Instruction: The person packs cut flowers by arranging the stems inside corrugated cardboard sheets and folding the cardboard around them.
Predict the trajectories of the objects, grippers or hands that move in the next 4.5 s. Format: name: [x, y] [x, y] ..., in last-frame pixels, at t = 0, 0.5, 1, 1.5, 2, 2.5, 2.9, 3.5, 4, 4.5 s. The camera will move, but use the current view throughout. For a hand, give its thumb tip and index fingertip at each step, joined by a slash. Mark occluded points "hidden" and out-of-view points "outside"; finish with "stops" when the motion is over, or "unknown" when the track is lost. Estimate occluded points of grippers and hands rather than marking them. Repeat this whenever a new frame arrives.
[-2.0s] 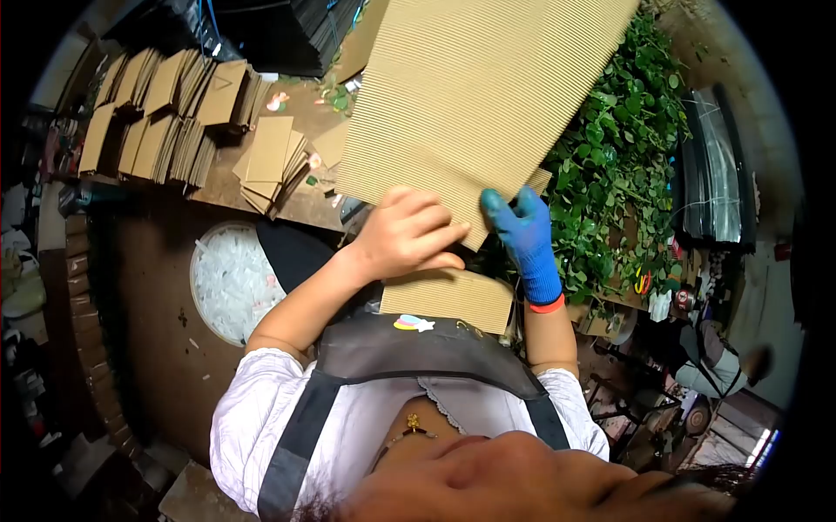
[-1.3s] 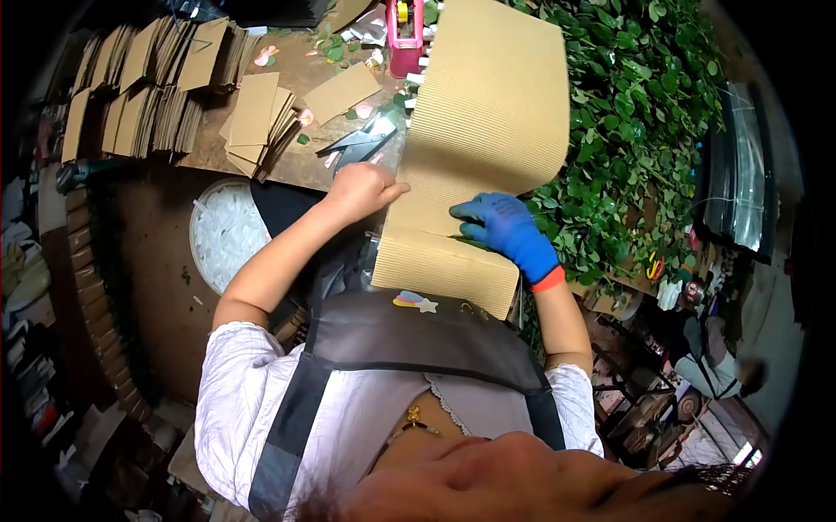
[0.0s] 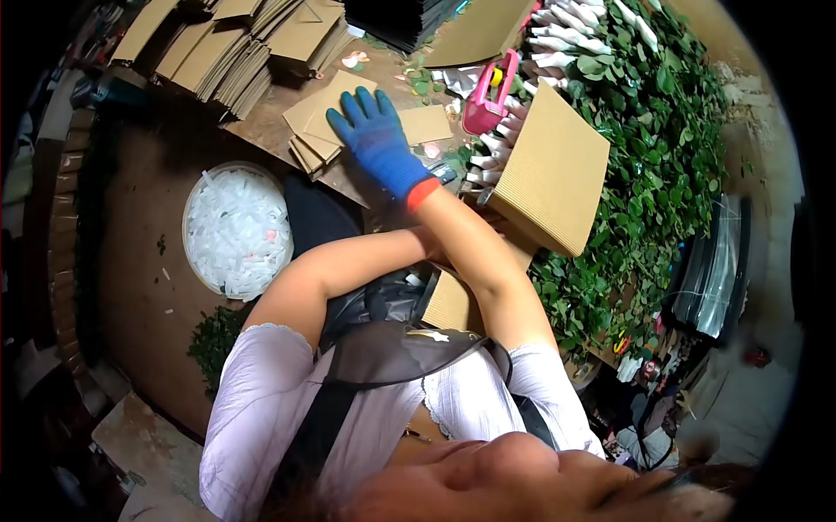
large corrugated cardboard sheet: [542, 183] [543, 183] [542, 181] [541, 191] [545, 188] [531, 213] [532, 211] [532, 210] [538, 208] [538, 208]
small cardboard card: [334, 104] [362, 132] [478, 243] [478, 247] [500, 243] [511, 249] [514, 251] [514, 257] [540, 252] [540, 252]
leafy rose stem: hidden hidden hidden hidden hidden hidden [611, 245] [641, 238] [556, 316] [544, 313]
left hand: [480, 258]/[502, 233] [483, 261]/[495, 242] [473, 266]/[486, 244] [450, 241]/[467, 217] [465, 254]/[472, 250] [461, 259]/[472, 251] [461, 258]/[472, 252] [461, 256]/[471, 251] [459, 276]/[487, 219] [461, 276]/[476, 266]
right hand: [349, 127]/[336, 108] [380, 140]/[374, 131] [489, 249]/[486, 234] [495, 236]/[493, 256] [583, 243]/[587, 226] [577, 214]/[580, 197] [591, 230]/[601, 225] [645, 257]/[654, 246] [563, 329]/[557, 319] [616, 245]/[625, 232]

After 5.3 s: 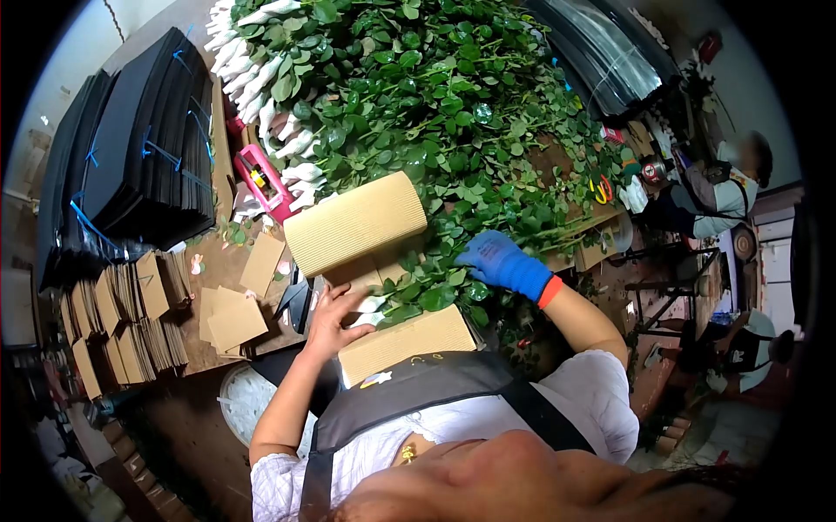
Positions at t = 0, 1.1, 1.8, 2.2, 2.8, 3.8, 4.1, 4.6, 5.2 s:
leafy rose stem: hidden [433, 153] [446, 260] stops
leafy rose stem: hidden hidden [433, 125] [418, 124] [427, 117] [462, 247] [447, 243] stops
leafy rose stem: hidden hidden hidden hidden hidden hidden hidden [414, 122] [384, 296]
left hand: [373, 331]/[365, 288] [362, 311]/[362, 305] [366, 312]/[358, 284] [365, 312]/[356, 283] [359, 298]/[354, 286] [359, 298]/[346, 276] [359, 296]/[356, 268] [362, 295]/[348, 277] [356, 303]/[343, 278]
right hand: [474, 270]/[462, 260] [497, 155]/[481, 140] [439, 141]/[433, 132] [451, 126]/[445, 112] [447, 129]/[436, 111] [482, 234]/[477, 235] [477, 188]/[476, 167] [495, 128]/[482, 104] [486, 232]/[472, 212]

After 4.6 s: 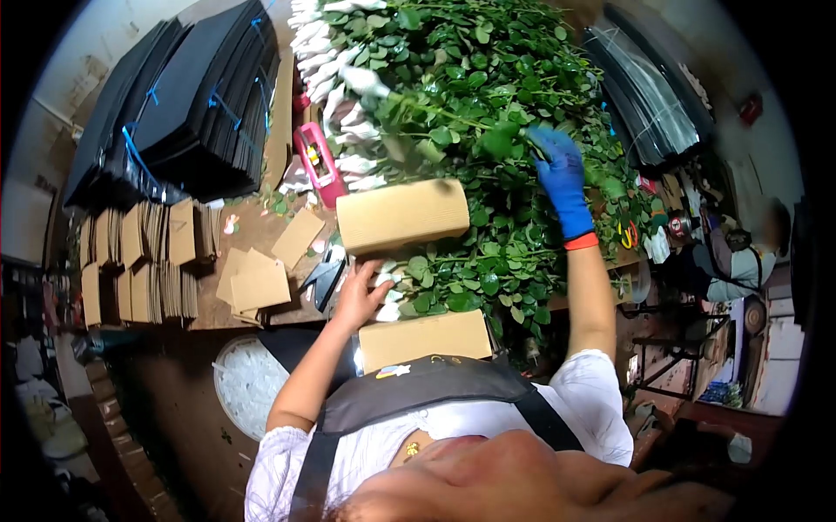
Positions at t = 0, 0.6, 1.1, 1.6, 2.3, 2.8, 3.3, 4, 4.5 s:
leafy rose stem: [470, 300] [470, 300] [470, 300] [470, 300] [470, 300] [470, 300] [470, 300] [453, 306] [449, 305]
leafy rose stem: [483, 128] [431, 272] [410, 262] [402, 258] [399, 255] [388, 258] stops
white mesh bud sleeves: hidden hidden [376, 265] [320, 281] [321, 282] [325, 296] [330, 302] [364, 314] hidden
left hand: [392, 284]/[382, 265] [383, 293]/[376, 266] [386, 275]/[370, 264] [324, 274]/[330, 284] [335, 273]/[333, 282] [333, 283]/[332, 294] [327, 289]/[333, 296] [369, 305]/[371, 318] [311, 331]/[297, 322]
right hand: [545, 153]/[537, 129] [520, 247]/[511, 226] [409, 261]/[428, 259] [407, 264]/[422, 259] [409, 273]/[420, 260] [408, 287]/[417, 265] [412, 283]/[416, 265] [415, 302]/[418, 301] [414, 304]/[419, 301]

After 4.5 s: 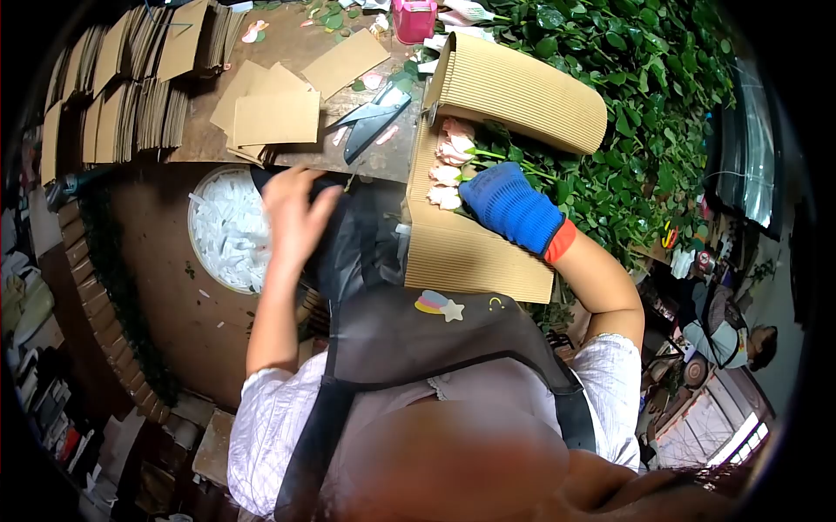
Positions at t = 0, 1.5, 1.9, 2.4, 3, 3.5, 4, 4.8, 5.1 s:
large corrugated cardboard sheet: [516, 99] [516, 99] [516, 99] [516, 99] [516, 99] [511, 91] [480, 240] [474, 202] [460, 222]
left hand: [334, 190]/[318, 174] [450, 174]/[446, 155] [455, 167]/[438, 128] [453, 156]/[442, 134] [453, 155]/[444, 136] [453, 153]/[437, 135] [439, 154]/[447, 120] [472, 202]/[504, 160] [481, 203]/[509, 162]
right hand: [474, 198]/[477, 195] [483, 162]/[492, 148] [480, 155]/[482, 150] [478, 143]/[492, 143] [465, 147]/[468, 139] [600, 118]/[598, 105] [523, 200]/[523, 154] [472, 249]/[468, 212] [345, 87]/[338, 67]

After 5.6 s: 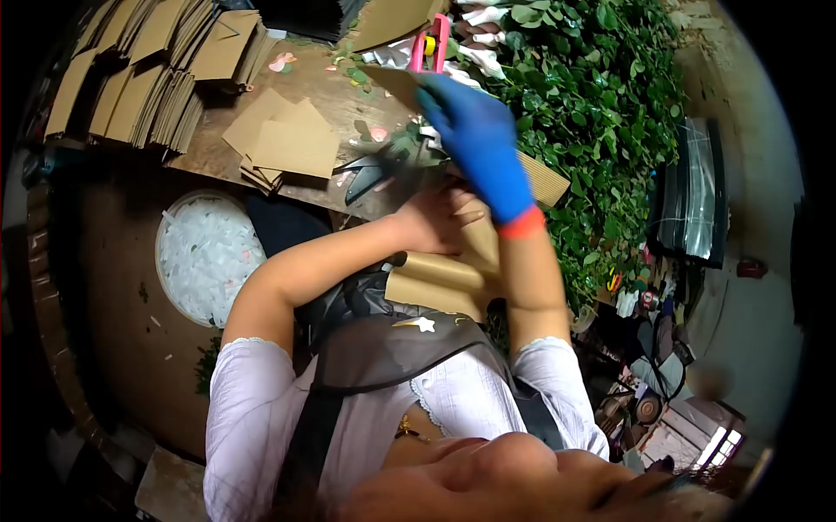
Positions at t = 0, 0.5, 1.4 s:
large corrugated cardboard sheet: [451, 268] [457, 256] [470, 243]
small cardboard card: [402, 86] [480, 240] [430, 218]
left hand: [457, 249]/[473, 213] [458, 246]/[483, 212] [445, 236]/[450, 224]
right hand: [420, 97]/[419, 79] [525, 244]/[520, 230] [570, 184]/[572, 180]

